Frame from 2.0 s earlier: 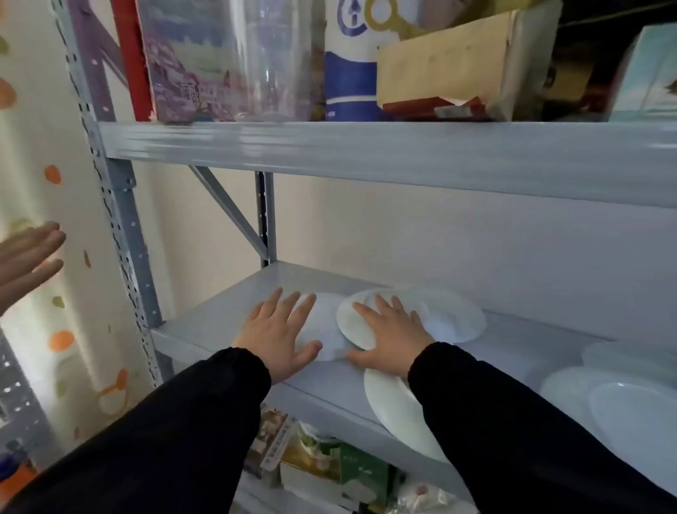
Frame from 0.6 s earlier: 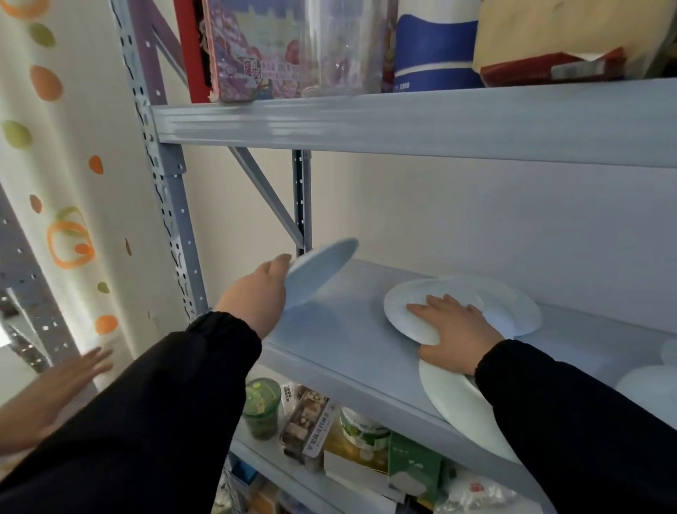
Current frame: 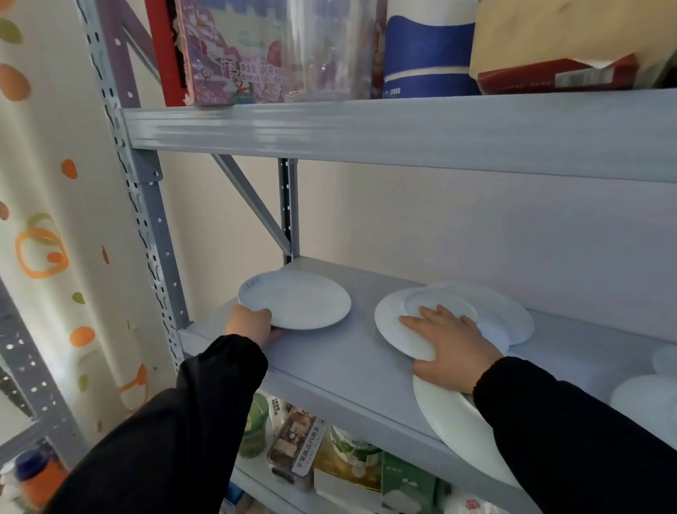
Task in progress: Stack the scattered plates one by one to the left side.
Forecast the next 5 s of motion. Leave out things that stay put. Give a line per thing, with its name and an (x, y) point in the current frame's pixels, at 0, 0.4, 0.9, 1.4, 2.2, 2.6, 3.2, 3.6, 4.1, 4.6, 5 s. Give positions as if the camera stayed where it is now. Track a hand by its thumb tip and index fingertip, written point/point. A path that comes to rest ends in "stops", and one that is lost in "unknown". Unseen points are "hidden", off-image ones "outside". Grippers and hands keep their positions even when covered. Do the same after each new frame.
white plate: (436, 321) (436, 321) (445, 309) (424, 272) (350, 284) (337, 291) (331, 291) (354, 294) stops
white plate with blue lettering: (478, 420) (478, 420) (478, 420) (478, 420) (478, 420) (478, 420) (478, 420) (478, 420) (478, 420) (510, 435) (480, 412)
left hand: (268, 317)/(265, 314) (289, 318)/(272, 311) (289, 311)/(271, 282) (301, 327)/(290, 291) (259, 336)/(246, 301) (262, 337)/(250, 303) (265, 335)/(252, 302) (311, 335)/(300, 300) (461, 420)/(461, 353) (457, 463)/(478, 415) (406, 402)/(429, 378)
right hand: (416, 359)/(401, 313) (417, 359)/(401, 313) (450, 330)/(411, 294) (458, 278)/(413, 245) (396, 290)/(392, 268) (382, 291)/(382, 281) (368, 281)/(371, 284) (393, 259)/(400, 251) (457, 311)/(458, 276) (462, 334)/(459, 289) (454, 305)/(452, 265)

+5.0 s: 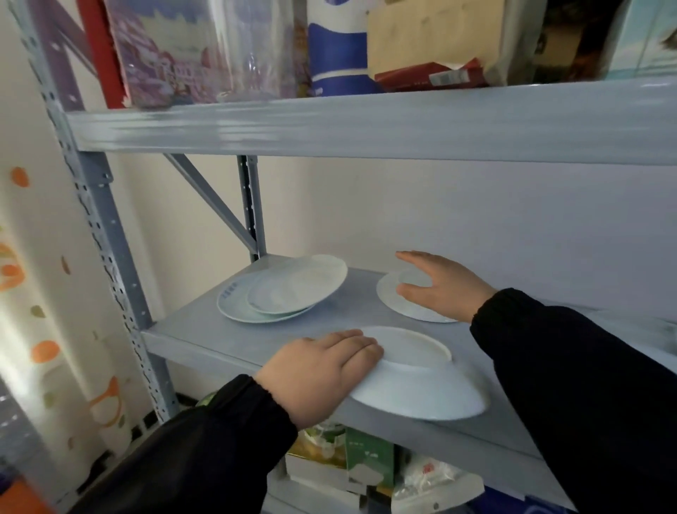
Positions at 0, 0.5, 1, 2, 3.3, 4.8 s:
white plate with blue lettering: (410, 373) (280, 262) (249, 266) (251, 287) (236, 286) (236, 286)
white plate: (421, 294) (421, 294) (421, 294) (421, 294) (421, 294) (423, 353)
left hand: (350, 372)/(372, 351) (234, 271)/(242, 265) (216, 284)/(216, 270) (216, 301)/(210, 307) (359, 295)/(350, 256) (375, 356)/(357, 327)
right hand: (399, 286)/(398, 250) (389, 270)/(390, 244) (356, 307)/(355, 279) (332, 311)/(330, 283) (401, 302)/(399, 271) (395, 421)/(401, 362)

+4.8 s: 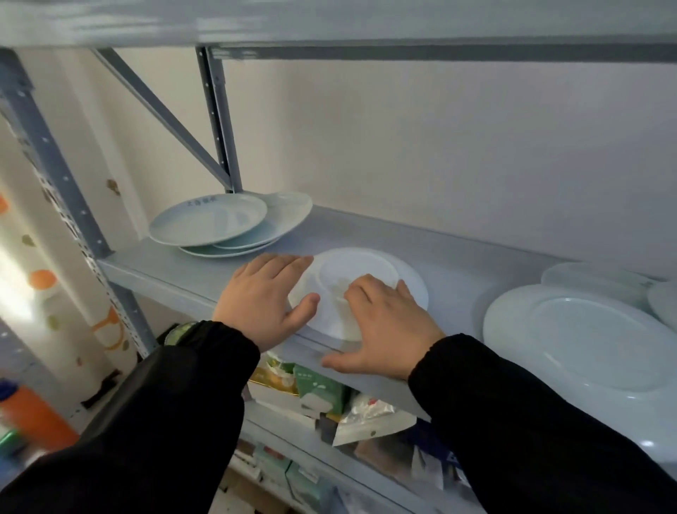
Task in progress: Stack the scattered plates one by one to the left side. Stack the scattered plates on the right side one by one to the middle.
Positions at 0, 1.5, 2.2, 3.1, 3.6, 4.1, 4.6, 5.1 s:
white plate: (359, 291) (252, 181) (246, 209) (236, 210) (257, 211) stops
white plate with blue lettering: (592, 355) (592, 355) (592, 355) (592, 355) (592, 355) (592, 355) (592, 355) (592, 373)
left hand: (312, 293)/(303, 263) (164, 244)/(166, 220) (178, 248)/(181, 225) (200, 242)/(204, 217) (298, 246)/(299, 222) (457, 281)/(453, 249) (588, 341)/(571, 300) (607, 480)/(607, 373)
right hand: (322, 355)/(346, 301) (290, 188)/(288, 174) (282, 197)/(292, 186) (255, 214)/(273, 193) (341, 229)/(363, 196) (501, 268)/(527, 225) (627, 329)/(644, 273) (636, 349)/(631, 288)

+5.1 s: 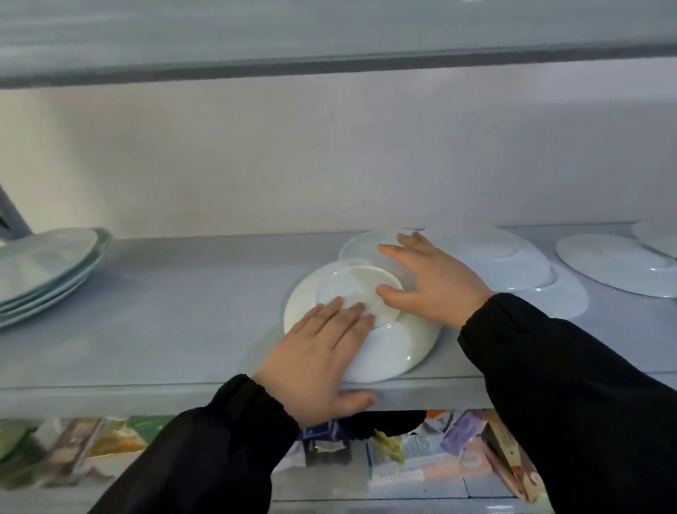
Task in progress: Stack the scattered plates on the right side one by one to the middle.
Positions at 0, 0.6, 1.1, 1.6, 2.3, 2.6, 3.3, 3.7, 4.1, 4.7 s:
white plate with blue lettering: (362, 318) (305, 321) (254, 247) (254, 276) (249, 284) stops
white plate with blue lettering: (383, 250) (383, 250) (383, 250) (383, 250) (383, 250) (383, 250) (375, 255) (324, 247) (291, 272) (289, 276)
left hand: (373, 396)/(367, 314) (277, 376)/(298, 318) (210, 274)/(217, 243) (213, 292)/(214, 267) (268, 293)/(265, 279) (272, 297)/(269, 279) (199, 293)/(208, 270) (188, 287)/(202, 264) stops
right hand: (378, 289)/(378, 244) (359, 292)/(354, 253) (362, 296)/(355, 251) (367, 297)/(357, 252) (361, 309)/(352, 265) (372, 301)/(366, 271) (376, 285)/(374, 278) (331, 289)/(316, 276) (330, 304)/(309, 298) (335, 311)/(315, 302)

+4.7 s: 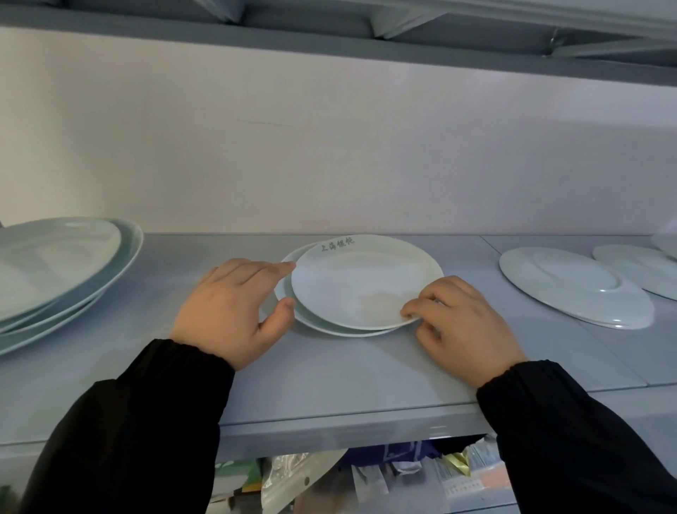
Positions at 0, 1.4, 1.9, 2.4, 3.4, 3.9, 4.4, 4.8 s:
white plate with blue lettering: (367, 282) (416, 282) stops
white plate with blue lettering: (574, 284) (574, 284) (574, 284) (589, 283) (570, 251) (514, 203) (356, 227) (320, 273)
left hand: (287, 298)/(286, 272) (443, 297)/(425, 266) (607, 314)/(581, 281) (613, 317)/(606, 268) (548, 270)/(556, 239) (489, 238)/(496, 204) (338, 270)/(336, 221) (290, 302)/(292, 278)
right hand: (433, 322)/(412, 312) (503, 330)/(486, 280) (632, 329)/(607, 279) (676, 342)/(647, 285) outside (578, 316)/(562, 245) (472, 323)/(450, 257) (443, 327)/(419, 265)

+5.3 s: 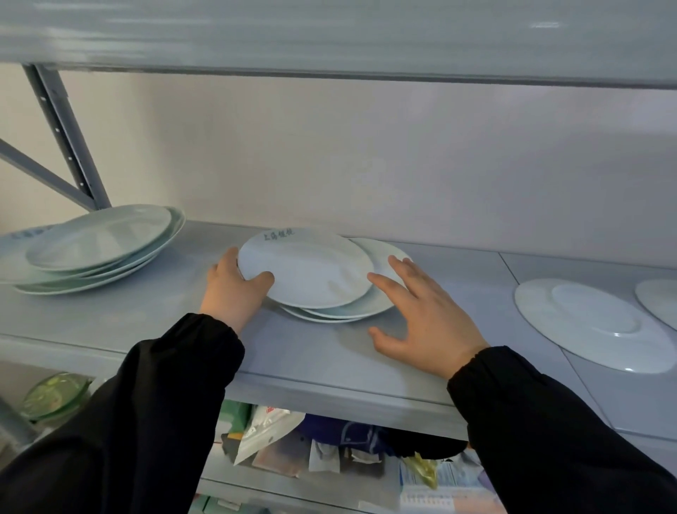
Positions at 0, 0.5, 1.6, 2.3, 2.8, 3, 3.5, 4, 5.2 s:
small white plate with lettering: (594, 324) (594, 324) (594, 324) (609, 325) (611, 383) (596, 393) (561, 280) (555, 312) (598, 317)
left hand: (269, 275)/(251, 253) (294, 258)/(278, 220) (569, 306)/(558, 265) (602, 367)/(587, 319) (622, 459)/(595, 383) (586, 443)/(583, 398) (527, 278)/(538, 271) (521, 304)/(503, 273) (576, 319)/(577, 293)
right hand: (373, 326)/(371, 272) (382, 324)/(382, 269) (630, 365)/(630, 303) (643, 369)/(611, 324) outside/(646, 336) outside/(648, 335) outside (660, 349)/(650, 302) outside

